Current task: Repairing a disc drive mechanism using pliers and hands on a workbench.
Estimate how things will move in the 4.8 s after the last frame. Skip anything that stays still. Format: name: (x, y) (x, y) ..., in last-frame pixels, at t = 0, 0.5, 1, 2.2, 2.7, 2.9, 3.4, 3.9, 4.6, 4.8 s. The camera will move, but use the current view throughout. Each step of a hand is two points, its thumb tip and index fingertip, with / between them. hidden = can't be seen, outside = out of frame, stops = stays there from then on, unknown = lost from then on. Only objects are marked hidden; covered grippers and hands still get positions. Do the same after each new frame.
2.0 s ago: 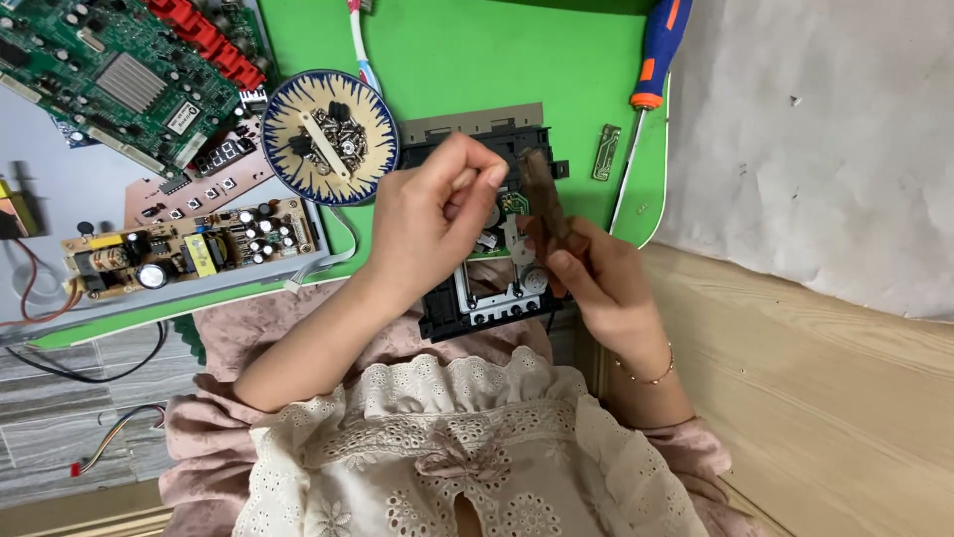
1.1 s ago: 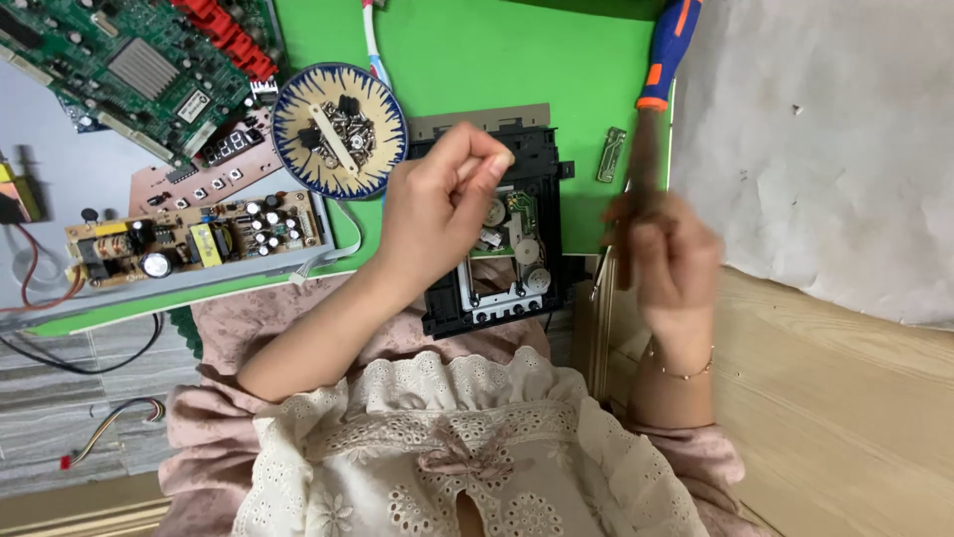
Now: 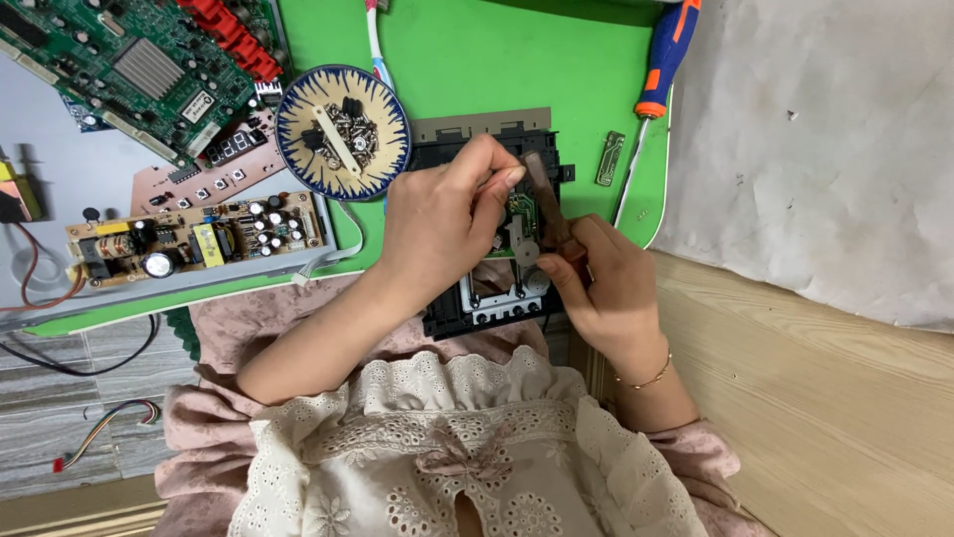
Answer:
rusty pliers with red handles: (555, 224) (605, 181) (564, 220) (612, 196) (548, 220) (549, 223) (550, 223) (605, 185) (542, 213) (543, 214)
left hand: (509, 172)/(503, 185) (510, 182)/(526, 191) (505, 166)/(516, 174) (498, 162)/(508, 170) (503, 167)/(510, 191) (502, 167)/(506, 196) (499, 168)/(506, 195) (497, 161)/(511, 174) (500, 166)/(494, 184) (495, 166)/(493, 184)
right hand: (532, 257)/(567, 264) (584, 193)/(598, 215) (565, 250)/(567, 261) (626, 211)/(583, 209) (554, 249)/(553, 275) (538, 259)/(559, 261) (531, 253)/(569, 262) (619, 200)/(581, 216) (530, 250)/(555, 254) (522, 248)/(558, 254)

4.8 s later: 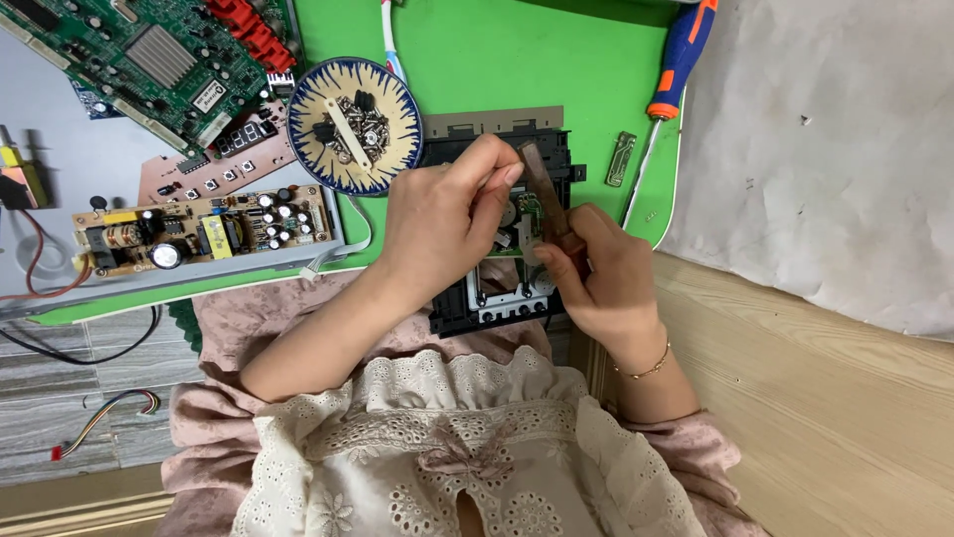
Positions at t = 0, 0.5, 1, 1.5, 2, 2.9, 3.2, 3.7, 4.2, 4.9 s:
rusty pliers with red handles: (552, 216) (750, 151) (577, 223) (555, 220) (555, 218) (553, 212) (557, 207) (769, 137) (593, 222) (604, 208)
thin red wire: (523, 164) (523, 160) (523, 156) (524, 166) (527, 168) (521, 163) (524, 161) (520, 158) (514, 155) (503, 152)
left hand: (507, 167)/(504, 185) (495, 183)/(506, 180) (504, 166)/(517, 164) (508, 173)/(513, 176) (508, 167)/(507, 174) (510, 169)/(511, 170) (506, 165)/(509, 172) (490, 147)/(495, 143) (500, 154)/(517, 154) (482, 151)/(501, 148)
right hand: (530, 250)/(566, 256) (748, 167)/(727, 185) (623, 226)/(596, 265) (545, 257)/(568, 262) (544, 252)/(570, 258) (550, 245)/(565, 252) (535, 239)/(571, 239) (791, 151)/(742, 143) (653, 226)/(618, 262) (644, 220)/(612, 248)

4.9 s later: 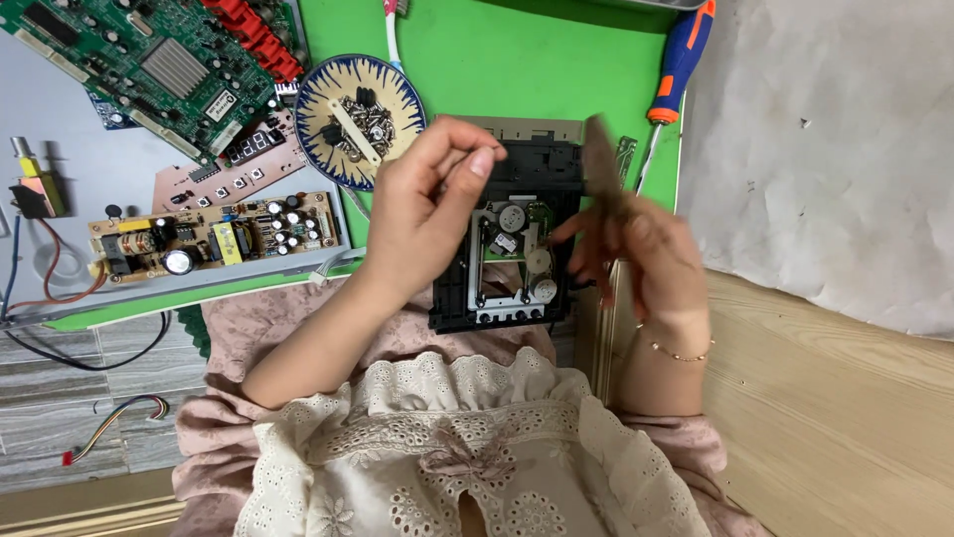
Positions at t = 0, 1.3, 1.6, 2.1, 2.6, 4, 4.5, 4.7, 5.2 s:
rusty pliers with red handles: (605, 206) (604, 97) (607, 105) stops
thin red wire: (504, 152) (488, 162) (501, 176) (520, 194) (478, 172) (465, 166) (497, 221) (560, 182) (517, 200)
left hand: (484, 151)/(502, 148) (473, 168)/(482, 165) (483, 175)/(499, 177) (506, 199)/(518, 198) (463, 170)/(484, 168) (465, 167)/(484, 166) (491, 191)/(503, 180) (482, 190)/(499, 178) (480, 185)/(492, 155)
right hand: (645, 217)/(615, 246) (598, 133)/(628, 135) (556, 176)/(563, 158) (527, 186)/(523, 184) (463, 193)/(466, 160) (458, 254)/(453, 252) (556, 242)/(557, 198) (674, 204)/(668, 147) (538, 207)/(543, 188)

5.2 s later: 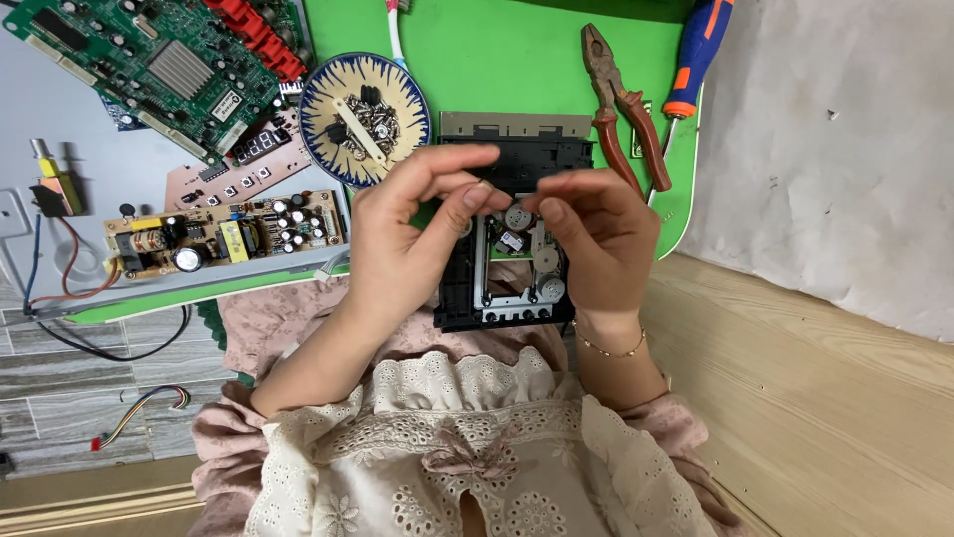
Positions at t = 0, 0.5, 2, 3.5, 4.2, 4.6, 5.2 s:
left hand: (483, 183)/(495, 153) (490, 192)/(498, 188) (505, 204)/(510, 203) (513, 213)/(524, 208) (499, 203)/(510, 193) (515, 204)/(525, 194) (523, 214)/(521, 206)
right hand: (544, 205)/(550, 185) (531, 207)/(524, 196) (524, 198)/(520, 195) (535, 208)/(529, 220) (540, 199)/(537, 198) (528, 209)/(534, 200) (529, 213)/(538, 200)

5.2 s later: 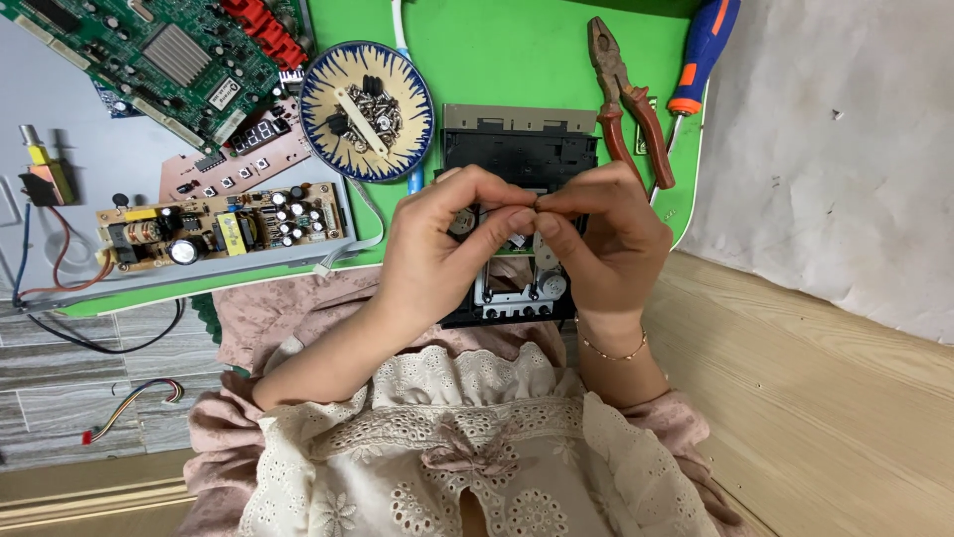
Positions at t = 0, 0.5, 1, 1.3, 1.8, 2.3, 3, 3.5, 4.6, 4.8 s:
thin red wire: (535, 206) (540, 206) (529, 213) (539, 217) (546, 211) (543, 206) (545, 193) (547, 183) (494, 188) (491, 184)
left hand: (528, 212)/(526, 204) (530, 214)/(528, 205) (531, 217)/(531, 213) (530, 223)/(533, 217) (517, 225)/(523, 219) (523, 218)/(535, 215) (520, 203)/(524, 210) (495, 181)/(512, 183) (493, 188)/(506, 159) (481, 187)/(483, 180)
right hand: (534, 212)/(543, 198) (545, 209)/(551, 200) (544, 215)/(549, 204) (538, 210)/(541, 213) (576, 200)/(574, 193) (555, 193)/(550, 200) (545, 189)/(542, 189) (527, 224)/(524, 217) (503, 188)/(490, 181) (503, 184)/(491, 174)

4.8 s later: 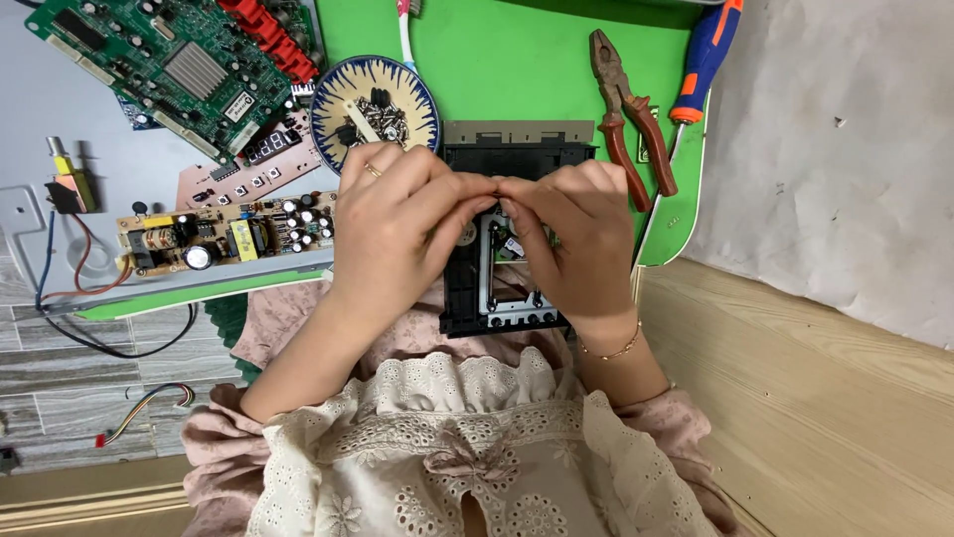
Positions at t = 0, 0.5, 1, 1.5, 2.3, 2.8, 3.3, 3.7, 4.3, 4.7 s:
thin red wire: (496, 191) (493, 199) (506, 211) (502, 202) (528, 211) (529, 217) (536, 217) (525, 209) (508, 201) (502, 191)
left hand: (487, 194)/(488, 187) (486, 201)/(477, 202) (497, 213)/(497, 212) (488, 218)/(481, 220) (512, 219)/(519, 205) (524, 221)/(518, 175) (523, 229)/(508, 158) (499, 196)/(485, 151) (495, 189)/(482, 149) (489, 173)/(491, 142)
right hand: (508, 191)/(496, 181) (511, 184)/(495, 177) (521, 201)/(510, 209) (530, 187)/(513, 198) (532, 210)/(534, 220) (532, 217)/(544, 221) (540, 222)/(554, 218) (541, 220)/(549, 218) (539, 242)/(549, 244) (578, 243)/(574, 242)

